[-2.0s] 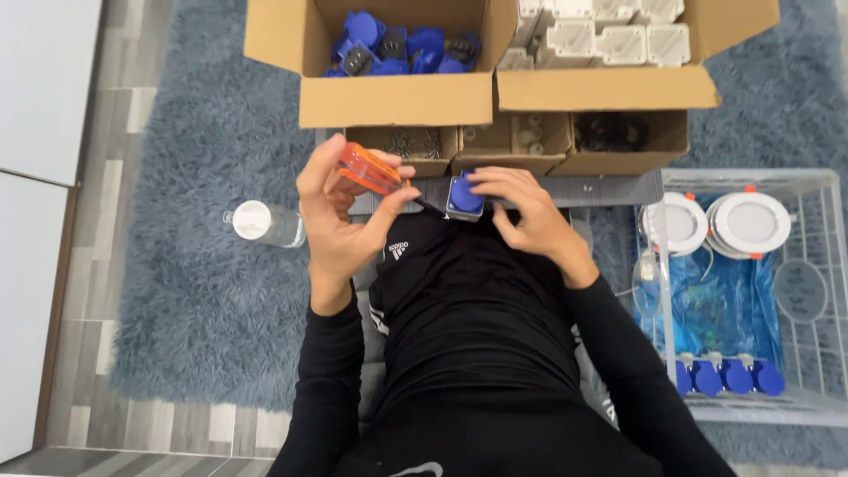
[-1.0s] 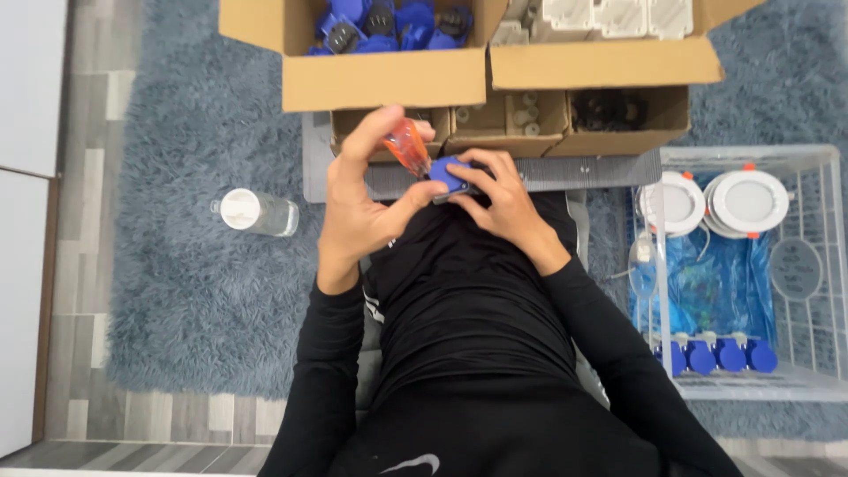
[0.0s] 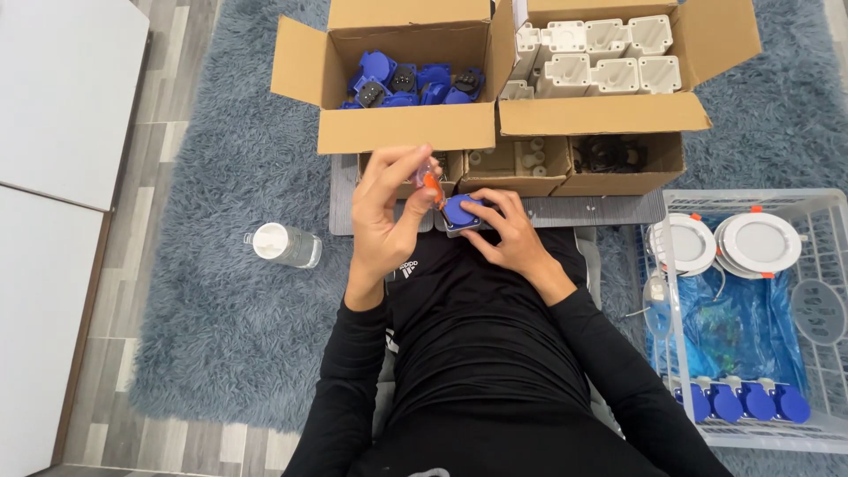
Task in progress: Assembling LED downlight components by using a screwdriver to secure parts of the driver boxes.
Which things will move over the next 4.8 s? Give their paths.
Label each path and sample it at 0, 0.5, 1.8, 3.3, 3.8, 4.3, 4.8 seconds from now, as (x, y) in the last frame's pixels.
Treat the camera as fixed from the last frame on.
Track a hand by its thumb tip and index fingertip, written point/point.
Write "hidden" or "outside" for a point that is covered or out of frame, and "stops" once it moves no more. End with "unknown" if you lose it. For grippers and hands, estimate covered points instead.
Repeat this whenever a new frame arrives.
left hand: (433, 187)/(427, 145) (448, 200)/(430, 153) (432, 197)/(451, 160) (436, 199)/(454, 168) (448, 201)/(452, 164) (452, 197)/(451, 159) (447, 195)/(450, 157)

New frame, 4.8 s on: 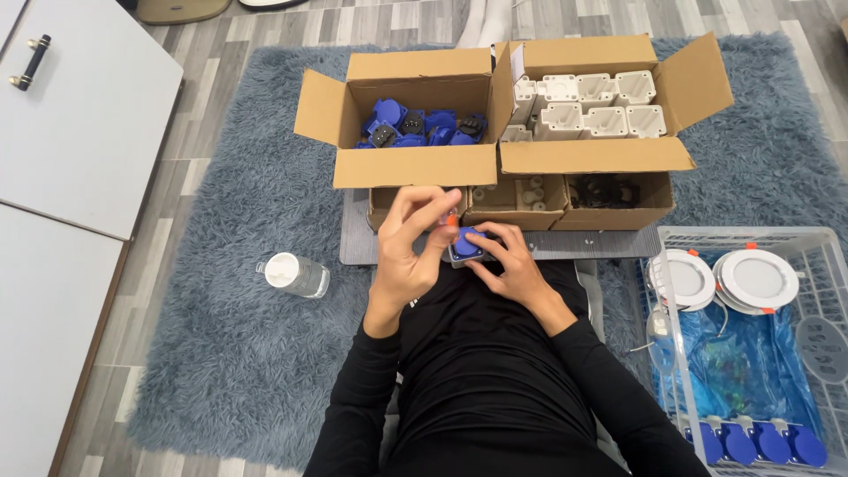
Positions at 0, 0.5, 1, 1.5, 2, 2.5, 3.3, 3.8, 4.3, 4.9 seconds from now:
orange-handled screwdriver: (450, 223) (446, 223) (444, 222) (447, 226) (448, 226) (447, 223) (449, 223) (453, 238) (481, 417) (500, 451)
left hand: (454, 225)/(456, 191) (446, 223)/(458, 191) (443, 222)/(457, 193) (443, 224)/(464, 198) (459, 229)/(462, 196) (464, 230)/(455, 193) (454, 225)/(459, 193) (469, 246)/(467, 206) (482, 454)/(558, 448) outside/(591, 470)

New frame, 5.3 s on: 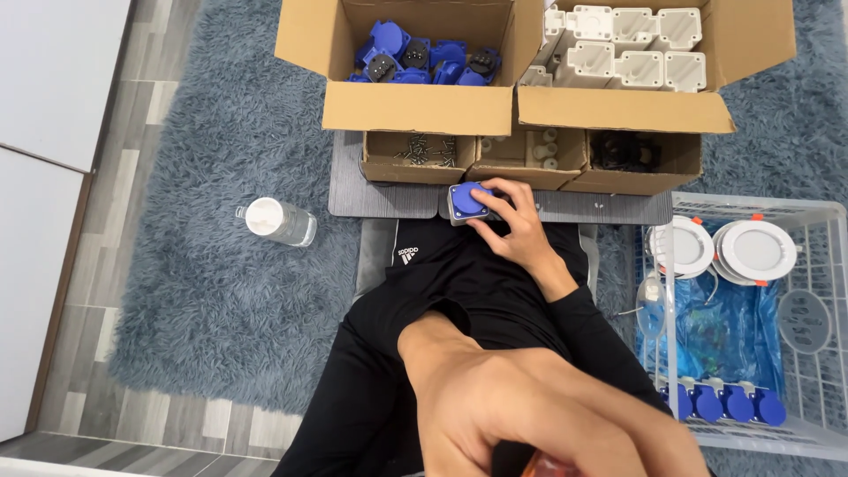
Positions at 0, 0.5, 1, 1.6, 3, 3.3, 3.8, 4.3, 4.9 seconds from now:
orange-handled screwdriver: (546, 466) (560, 391) (519, 372) (489, 359) (560, 350) stops
white socket box with blue cap: (468, 203) (467, 203) (467, 202) (482, 208) (490, 227) (471, 230) (471, 230) (470, 217) (475, 226)
left hand: outside (581, 443)/(615, 441) (550, 421)/(556, 413) (527, 462)/(537, 449) (453, 213)/(457, 182) (459, 214)/(474, 196) (456, 221)/(478, 200) (466, 251)/(459, 182) (459, 237)/(464, 187)
right hand: (470, 218)/(471, 191) (468, 219)/(473, 192) (451, 220)/(477, 177) (469, 224)/(494, 187) (481, 258)/(501, 212) (468, 261)/(493, 201) (469, 253)/(495, 203) (476, 245)/(499, 185) (474, 252)/(493, 205)

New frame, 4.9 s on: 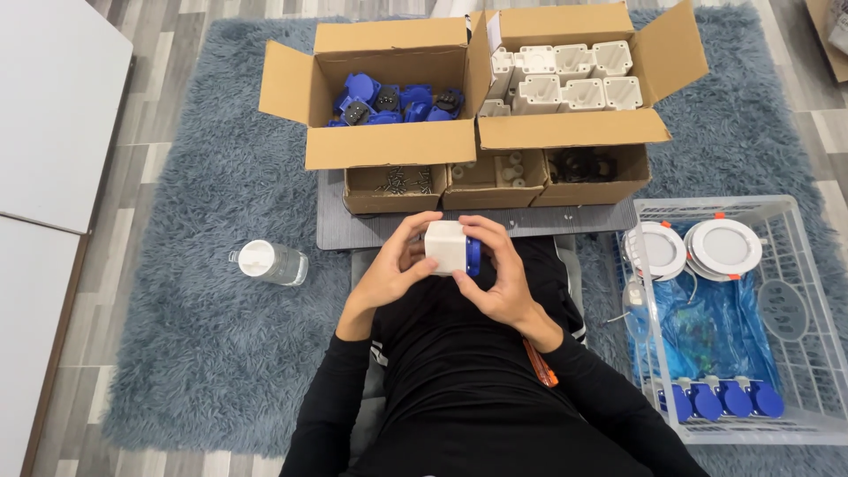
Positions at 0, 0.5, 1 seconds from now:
left hand: (438, 261)/(439, 215) (436, 258)/(439, 228) (447, 279)/(441, 227)

